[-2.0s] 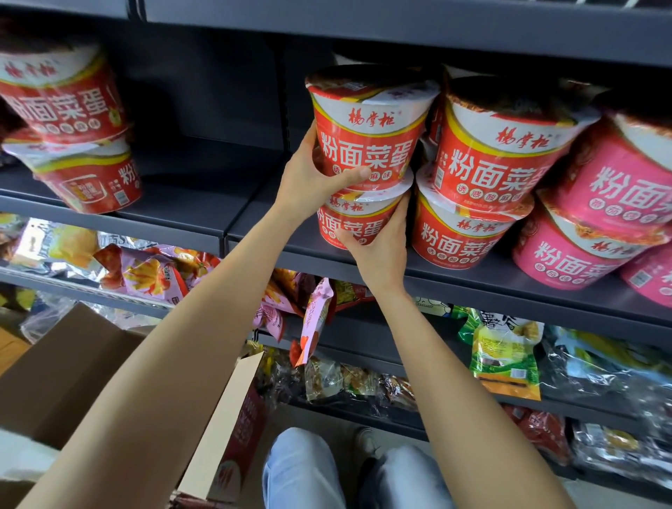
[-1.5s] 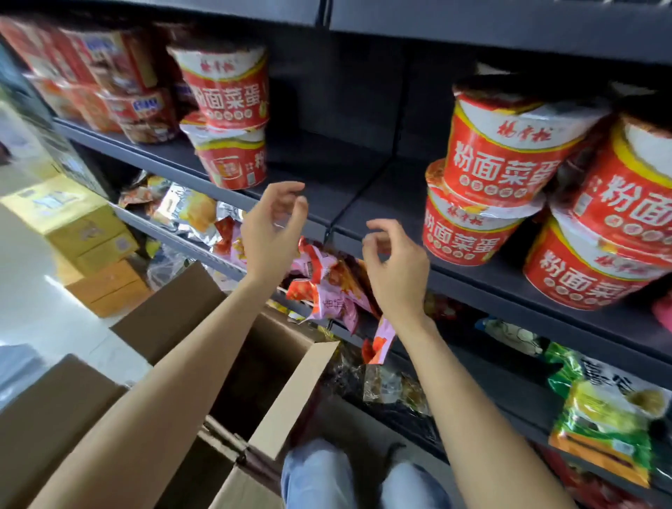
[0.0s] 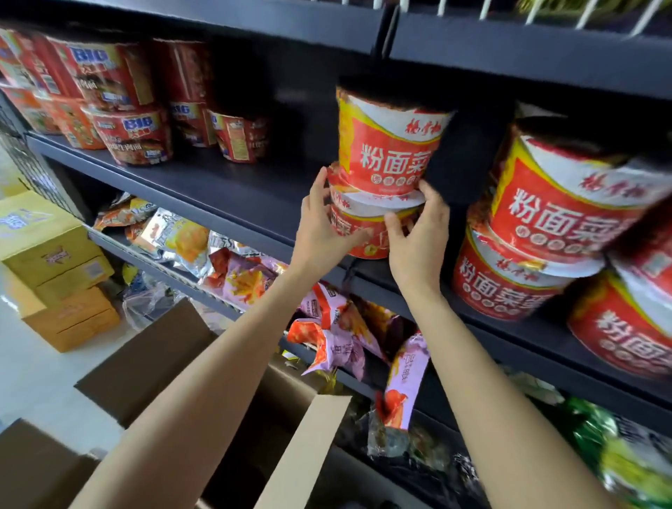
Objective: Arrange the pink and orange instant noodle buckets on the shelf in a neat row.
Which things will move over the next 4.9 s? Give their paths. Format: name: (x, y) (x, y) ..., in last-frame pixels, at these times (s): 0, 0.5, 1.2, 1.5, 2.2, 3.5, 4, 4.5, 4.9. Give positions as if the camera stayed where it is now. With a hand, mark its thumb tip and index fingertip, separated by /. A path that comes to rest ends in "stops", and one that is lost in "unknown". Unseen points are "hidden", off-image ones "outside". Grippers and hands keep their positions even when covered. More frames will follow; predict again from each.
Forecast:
orange-red instant noodle bucket: (388, 139) (408, 137) (452, 134) (444, 139) (435, 155) (423, 152) (427, 155) stops
orange-red instant noodle bucket: (373, 222) (391, 219) (422, 209) (415, 215) (414, 240) (420, 236) (417, 238) stops
left hand: (377, 227)/(323, 170) (386, 214)/(357, 159) (420, 209)/(383, 146) (425, 215)/(378, 153) (403, 238)/(365, 179) (416, 188)/(372, 135) (425, 191)/(375, 138) (439, 185)/(360, 122) (420, 183)/(376, 136)
right hand: (388, 210)/(419, 180) (394, 224)/(445, 187) (417, 237)/(460, 201) (405, 252)/(448, 208) (419, 276)/(452, 229) (380, 243)/(457, 229) unknown

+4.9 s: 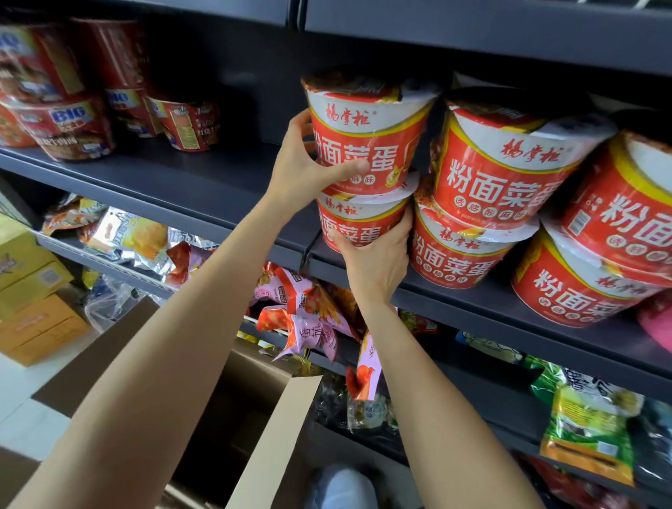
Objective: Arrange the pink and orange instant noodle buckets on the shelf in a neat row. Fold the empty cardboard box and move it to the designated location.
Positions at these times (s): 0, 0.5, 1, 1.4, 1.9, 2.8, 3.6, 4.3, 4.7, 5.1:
cardboard box with pink print: (226, 425) (226, 425) (226, 425) (226, 425) (226, 425) (180, 382) outside outside outside outside
left hand: (362, 161)/(317, 115) (367, 164)/(311, 113) (370, 192)/(318, 144) (256, 247)/(252, 231) (154, 484)/outside outside outside unknown
right hand: (330, 226)/(406, 204) (329, 227)/(404, 205) (333, 232)/(406, 206) (344, 289)/(350, 264) (177, 463)/(182, 439) (139, 466)/(143, 440) outside outside outside outside

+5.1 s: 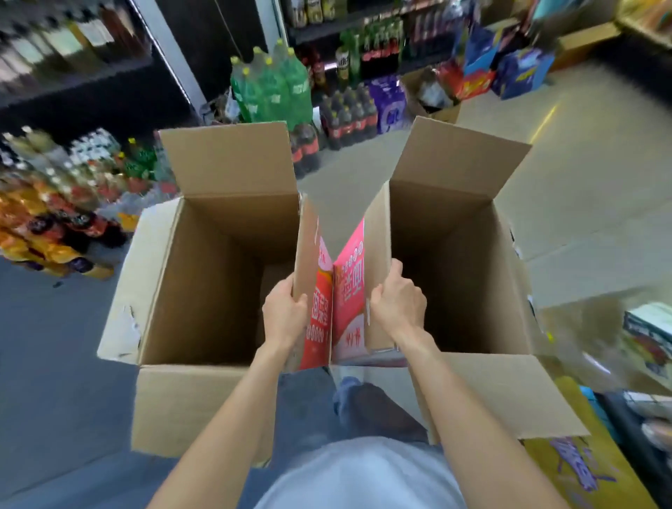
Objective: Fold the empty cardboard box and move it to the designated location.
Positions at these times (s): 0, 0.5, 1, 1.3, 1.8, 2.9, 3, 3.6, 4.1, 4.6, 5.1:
cardboard box with orange-red print: (226, 283) (372, 12) outside outside outside outside outside outside outside stops
cardboard box with pink print: (446, 273) (524, 93) outside outside outside outside outside outside stops
left hand: (306, 288)/(305, 272) (395, 95)/(402, 90) (503, 11)/(509, 7) outside outside outside outside outside outside outside outside
right hand: (380, 282)/(391, 266) (488, 105)/(501, 99) (599, 34)/(613, 27) outside outside outside outside outside outside outside outside

